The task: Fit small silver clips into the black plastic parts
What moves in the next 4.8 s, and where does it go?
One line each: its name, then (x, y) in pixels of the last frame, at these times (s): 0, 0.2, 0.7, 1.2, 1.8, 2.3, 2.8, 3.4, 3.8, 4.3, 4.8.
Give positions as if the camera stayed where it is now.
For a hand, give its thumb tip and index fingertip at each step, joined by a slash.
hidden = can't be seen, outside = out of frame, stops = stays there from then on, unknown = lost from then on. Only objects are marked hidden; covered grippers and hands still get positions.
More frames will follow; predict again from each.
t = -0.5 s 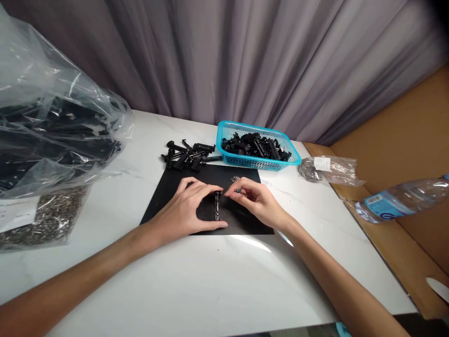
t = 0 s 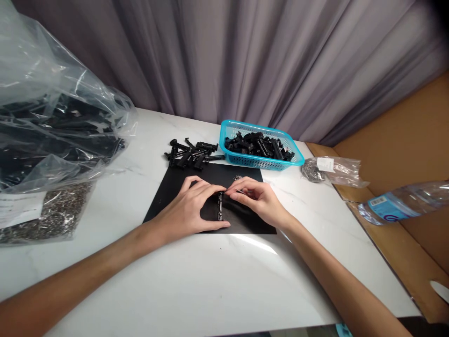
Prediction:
slim metal hand tool: hidden hidden hidden hidden hidden (233, 198) (227, 203) (246, 195) (234, 192) stops
right hand: (231, 195)/(227, 196) (228, 197)/(227, 192) (228, 197)/(227, 196) (228, 192)/(228, 194) (230, 195)/(226, 198) (231, 196)/(226, 200) (228, 201)/(226, 206) (249, 178)/(234, 186) (238, 182)/(234, 189) (234, 185)/(227, 199) (231, 187)/(226, 200)

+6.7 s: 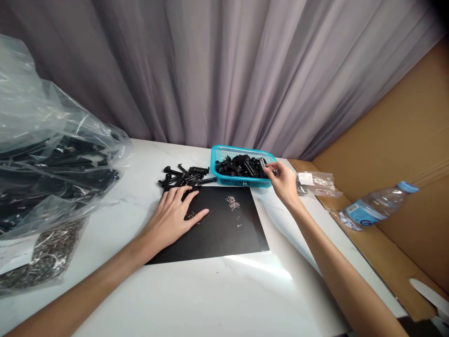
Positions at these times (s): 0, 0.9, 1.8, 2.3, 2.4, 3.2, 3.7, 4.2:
black plastic part: (264, 166) (254, 168) (250, 166) hidden hidden hidden hidden hidden
left hand: (206, 209)/(201, 193) (204, 207)/(196, 192) (202, 204)/(195, 191) (200, 203)/(198, 194) (199, 203)/(198, 195) (191, 199)/(190, 191) (187, 198)/(188, 190) (200, 202)/(205, 197)
right hand: (266, 166)/(266, 167) (251, 167)/(253, 170) (244, 167)/(248, 169) (244, 167)/(247, 169) (244, 166)/(245, 167) (251, 163)/(252, 163) (245, 228)/(237, 225) (238, 227)/(233, 226)

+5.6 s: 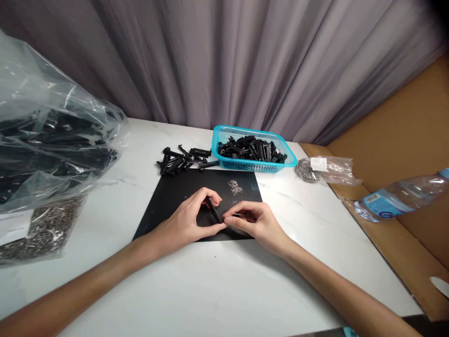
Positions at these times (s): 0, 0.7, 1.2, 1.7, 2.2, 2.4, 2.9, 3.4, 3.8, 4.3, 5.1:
black plastic part: (213, 211) (226, 220) (227, 223) stops
left hand: (223, 224)/(217, 206) (229, 240)/(229, 205) (231, 242)/(227, 209) (234, 242)/(225, 206) (231, 241)/(223, 203) (231, 242)/(222, 205) (233, 243)/(223, 206) (232, 243)/(225, 207) (232, 244)/(228, 211) stops
right hand: (226, 220)/(225, 220) (238, 202)/(236, 204) (231, 207)/(229, 208) (230, 208)/(228, 210) (234, 209)/(229, 213) (233, 212)/(227, 215) (233, 207)/(227, 209) (235, 210)/(227, 211) (243, 205)/(236, 203) (235, 207)/(232, 210) (234, 210)/(229, 211)

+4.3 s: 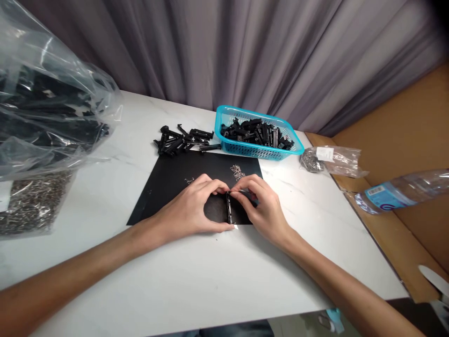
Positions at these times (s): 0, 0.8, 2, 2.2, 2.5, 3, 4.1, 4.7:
black plastic part: (229, 208) (229, 209) (229, 208) (229, 209) (229, 208) (229, 208) (229, 208) (178, 154)
left hand: (232, 228)/(229, 196) (230, 226)/(228, 196) (233, 226)/(230, 196) (233, 226)/(229, 197) (232, 226)/(231, 195) (230, 226)/(229, 195) (233, 227)/(232, 196) (199, 164)/(185, 140)
right hand: (237, 192)/(234, 194) (235, 195)/(230, 196) (229, 192)/(235, 194) (228, 192)/(235, 196) (244, 177)/(241, 188) (248, 180)/(245, 186) (244, 186)/(242, 192) (221, 199)/(211, 192)

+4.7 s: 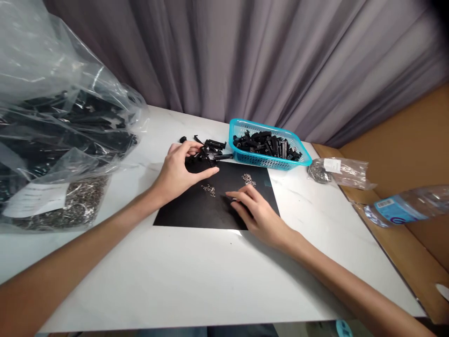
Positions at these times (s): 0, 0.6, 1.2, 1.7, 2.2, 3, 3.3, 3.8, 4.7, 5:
black plastic part: (199, 161) (197, 154) (217, 180) (222, 189) (222, 188) (222, 188) (222, 188) (223, 188) stops
left hand: (216, 170)/(205, 149) (210, 162)/(195, 144) (223, 193)/(218, 170) (224, 203)/(226, 179) (224, 203)/(225, 178) (225, 203)/(225, 178) (225, 203)/(225, 178) (227, 203)/(227, 178) stops
right hand: (236, 203)/(226, 196) (197, 198)/(196, 186) (234, 199)/(226, 198) (232, 203)/(228, 198) (238, 196)/(231, 197) (235, 200)/(227, 193) (235, 202)/(228, 195) (243, 194)/(235, 192) (238, 198)/(233, 197) (238, 199)/(235, 201)

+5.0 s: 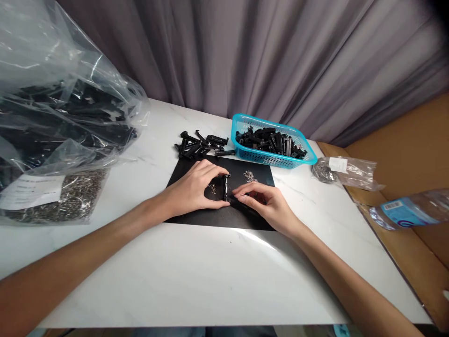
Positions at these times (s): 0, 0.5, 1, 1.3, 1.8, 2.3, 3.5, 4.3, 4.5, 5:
slim metal hand tool: hidden hidden hidden hidden hidden hidden hidden (255, 200) (244, 199) (239, 199)
left hand: (228, 204)/(229, 177) (228, 200)/(236, 178) (229, 199)/(236, 179) (230, 198)/(234, 178) (230, 197)/(235, 178) (230, 199)/(234, 178) (231, 198)/(242, 181) (231, 202)/(231, 179) (230, 201)/(231, 177) (229, 200)/(226, 179)
right hand: (239, 197)/(236, 199) (234, 201)/(232, 202) (231, 202)/(230, 205) (232, 205)/(228, 206) (232, 205)/(231, 208) (234, 203)/(230, 206) (231, 204)/(234, 202) (258, 182)/(246, 201) (244, 191)/(244, 203) (238, 193)/(234, 202)

